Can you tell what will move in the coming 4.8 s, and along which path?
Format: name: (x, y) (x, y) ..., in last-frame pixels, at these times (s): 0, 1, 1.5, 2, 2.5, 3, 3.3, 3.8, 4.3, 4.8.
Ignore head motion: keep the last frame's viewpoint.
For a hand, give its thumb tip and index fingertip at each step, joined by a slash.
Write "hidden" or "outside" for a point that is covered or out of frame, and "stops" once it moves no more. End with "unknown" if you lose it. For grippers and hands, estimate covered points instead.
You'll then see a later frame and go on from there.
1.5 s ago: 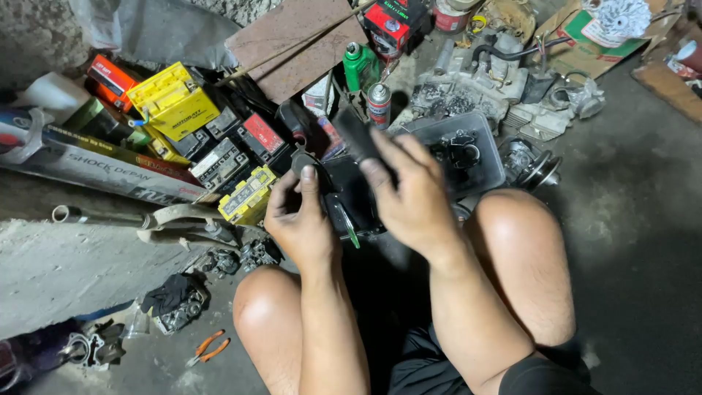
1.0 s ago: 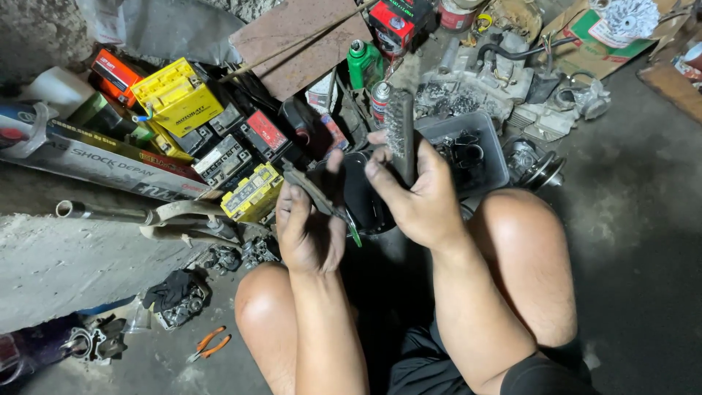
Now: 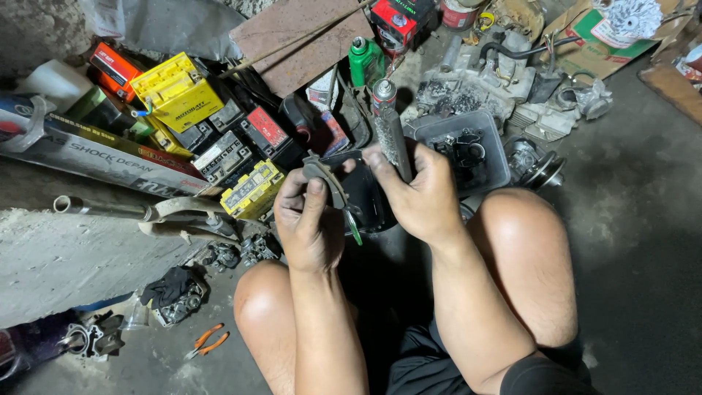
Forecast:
wire brush with dark handle: (393, 143) (348, 151) (350, 152) (354, 161) (355, 161) (355, 159) (354, 162) (353, 166) (348, 160) (350, 147)
grey curved brake pad: (324, 181) (324, 164) (326, 162) (327, 162) (328, 163) (330, 164) (325, 160) (322, 163) (325, 167) (322, 171)
left hand: (313, 178)/(318, 175) (332, 159)/(326, 159) (329, 158)/(326, 160) (325, 158)/(323, 157) (329, 159)/(327, 159) (327, 158)/(327, 156) (321, 158)/(321, 157) (317, 162)/(318, 162) (324, 166)/(323, 165) (311, 161)/(313, 161)
right hand: (370, 152)/(367, 156) (355, 164)/(355, 139) (357, 166)/(358, 141) (362, 173)/(357, 147) (366, 176)/(363, 154) (360, 175)/(360, 152) (361, 177)/(360, 154) (359, 180)/(360, 159) (357, 176)/(357, 150) (360, 162)/(356, 138)

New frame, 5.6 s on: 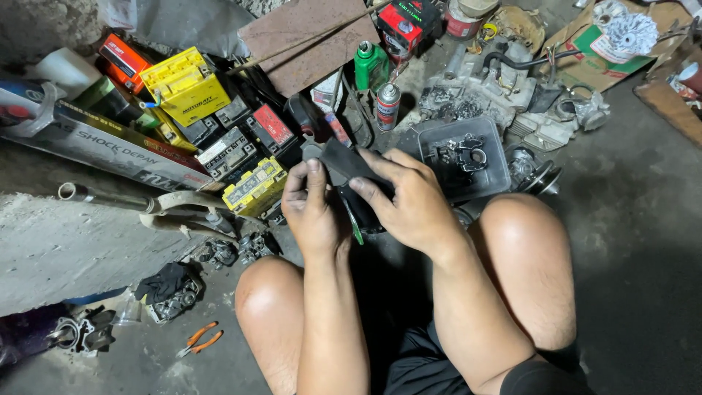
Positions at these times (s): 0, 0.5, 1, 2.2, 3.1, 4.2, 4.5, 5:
wire brush with dark handle: (351, 163) (374, 137) (391, 165) (389, 151) (408, 134) (367, 144) (363, 143) (372, 142)
grey curved brake pad: (319, 161) (335, 171) (328, 173) (342, 154) (339, 139) (347, 153) (342, 152) (351, 148)
left hand: (320, 156)/(322, 161) (322, 161)/(328, 165) (309, 171)/(317, 172) (305, 157)/(322, 151) (341, 162)/(345, 160) (351, 157)/(342, 151) (344, 153)/(333, 148) (353, 153)/(344, 145)
right hand: (356, 180)/(355, 151) (391, 153)/(378, 146) (409, 146)/(353, 163) (370, 159)/(371, 166) (382, 147)/(386, 135) (375, 157)/(369, 129) (368, 162)/(365, 137) (370, 157)/(371, 135)

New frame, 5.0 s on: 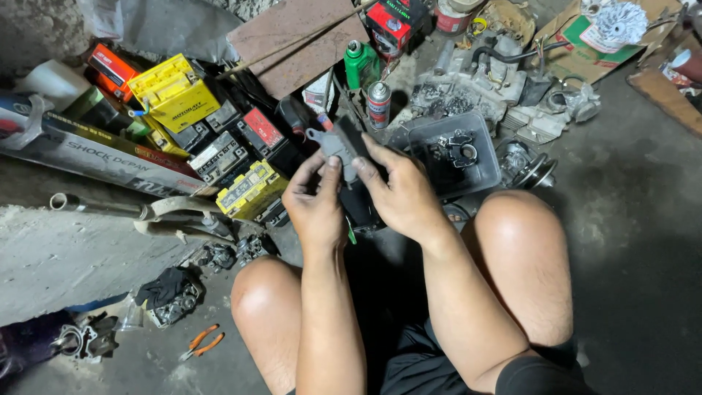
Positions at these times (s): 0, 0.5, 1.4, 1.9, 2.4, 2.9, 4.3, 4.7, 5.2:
wire brush with dark handle: (355, 143) (350, 157) (362, 153) (381, 134) (378, 129) (395, 147) (402, 140) (391, 149) (379, 172)
grey curved brake pad: (337, 149) (327, 154) (342, 177) (352, 179) (325, 176) (359, 184) (363, 168) (328, 160) (323, 171)
left hand: (338, 154)/(330, 146) (329, 157)/(321, 148) (341, 173)/(345, 163) (347, 173)/(352, 165) (309, 166)/(349, 147) (349, 178)/(365, 169) (344, 170)/(348, 152) (328, 166)/(322, 166) (322, 172)/(312, 159)
right hand: (353, 157)/(355, 135) (354, 169)/(351, 144) (364, 168)/(359, 130) (381, 147)/(387, 116) (384, 141)/(373, 122) (372, 156)/(377, 154) (377, 152)/(384, 145) (378, 171)/(386, 157) (384, 186)/(385, 165)

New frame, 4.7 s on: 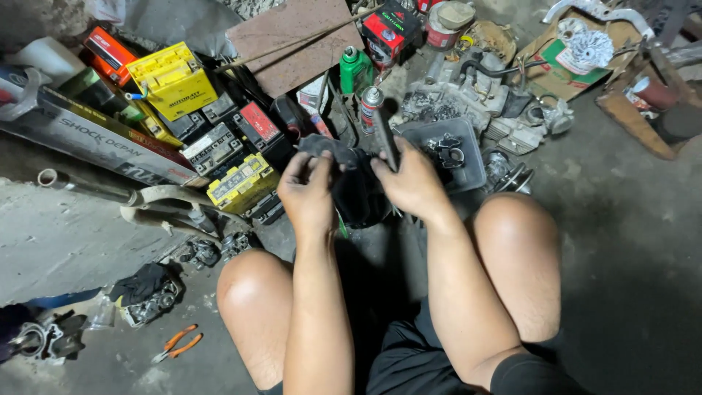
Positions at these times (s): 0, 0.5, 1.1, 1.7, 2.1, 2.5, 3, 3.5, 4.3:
wire brush with dark handle: (387, 143) (372, 168) hidden hidden hidden hidden hidden hidden hidden
grey curved brake pad: (327, 150) (322, 160) (333, 166) (340, 162) (349, 156) (337, 142) (361, 141) (413, 130) (452, 151)
left hand: (326, 156)/(320, 155) (321, 161)/(311, 148) (337, 164)/(325, 149) (344, 165)/(334, 154) (348, 155)/(337, 147) (338, 142)/(326, 136) (353, 131)/(344, 128) (411, 121)/(409, 119) (434, 124)/(427, 124)
right hand: (375, 163)/(382, 150) (376, 182)/(378, 163) (384, 180)/(380, 162) (382, 167)/(386, 165) (365, 147)/(358, 156) (354, 167)/(350, 174) (379, 158)/(374, 154) (418, 154)/(421, 146) (476, 167)/(475, 165)

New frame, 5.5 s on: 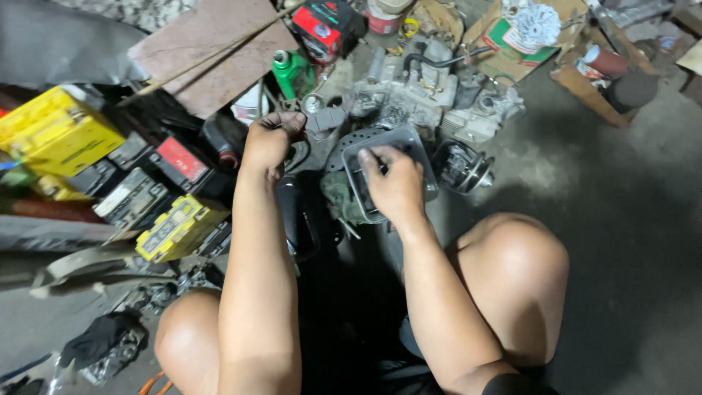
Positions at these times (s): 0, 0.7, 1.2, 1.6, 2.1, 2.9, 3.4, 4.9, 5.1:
wire brush with dark handle: hidden hidden hidden hidden (298, 236) (303, 216) (304, 221) (254, 230) (259, 206)
grey brake pad with long tab: (326, 120) (229, 245) (227, 209) (207, 227) (147, 251) (202, 222) (211, 217) (226, 196) (228, 210)
left hand: (302, 116)/(303, 115) (205, 202)/(202, 203) (245, 249)/(242, 231) (239, 251)/(242, 248) (180, 262)/(182, 250) (230, 244)/(239, 241) (228, 240)/(238, 230) (227, 228)/(249, 230) (234, 228)/(251, 224)
right hand: (363, 152)/(367, 152) (272, 261)/(257, 257) (264, 242)/(256, 233) (254, 252)/(241, 244) (303, 200)/(309, 182) (329, 235)/(330, 229) (331, 243)/(339, 232) (278, 242)/(272, 213) (282, 222)/(280, 191)

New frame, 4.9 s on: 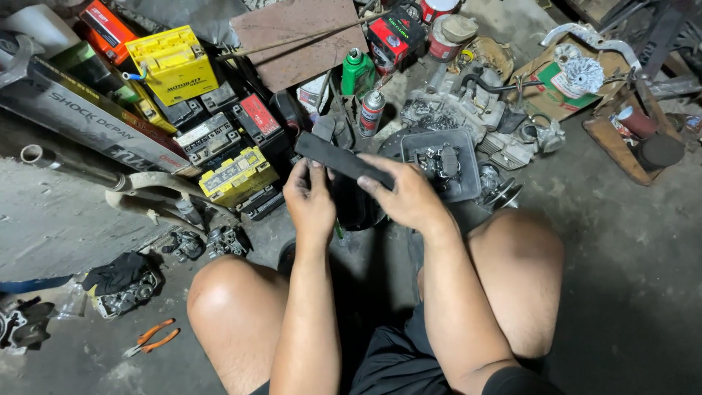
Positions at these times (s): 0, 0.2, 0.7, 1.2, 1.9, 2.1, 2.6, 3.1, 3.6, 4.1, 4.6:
wire brush with dark handle: (346, 161) (357, 139) (344, 157) (349, 144) (363, 131) (341, 160) (355, 140) (377, 151) (376, 166) (383, 171) (383, 171)
grey brake pad with long tab: (322, 132) (321, 144) (320, 130) (313, 146) (322, 142) (320, 133) (317, 147) (304, 141) (316, 140) (327, 140) (368, 158)
left hand: (315, 161)/(333, 166) (321, 161)/(336, 161) (313, 160)/(329, 164) (314, 161)/(330, 162) (317, 165)/(331, 163) (313, 165)/(328, 166) (316, 162)/(330, 164) (306, 165)/(318, 160) (316, 163)/(328, 160) (326, 163)/(338, 163) (343, 167)/(351, 159)
right hand: (361, 178)/(357, 155) (370, 160)/(370, 136) (358, 173)/(353, 150) (362, 161)/(363, 137) (373, 154)/(373, 128) (353, 180)/(347, 154) (369, 157)/(368, 133) (382, 183)/(396, 166) (372, 195)/(387, 178) (385, 189)/(382, 190) (405, 133)/(386, 147)

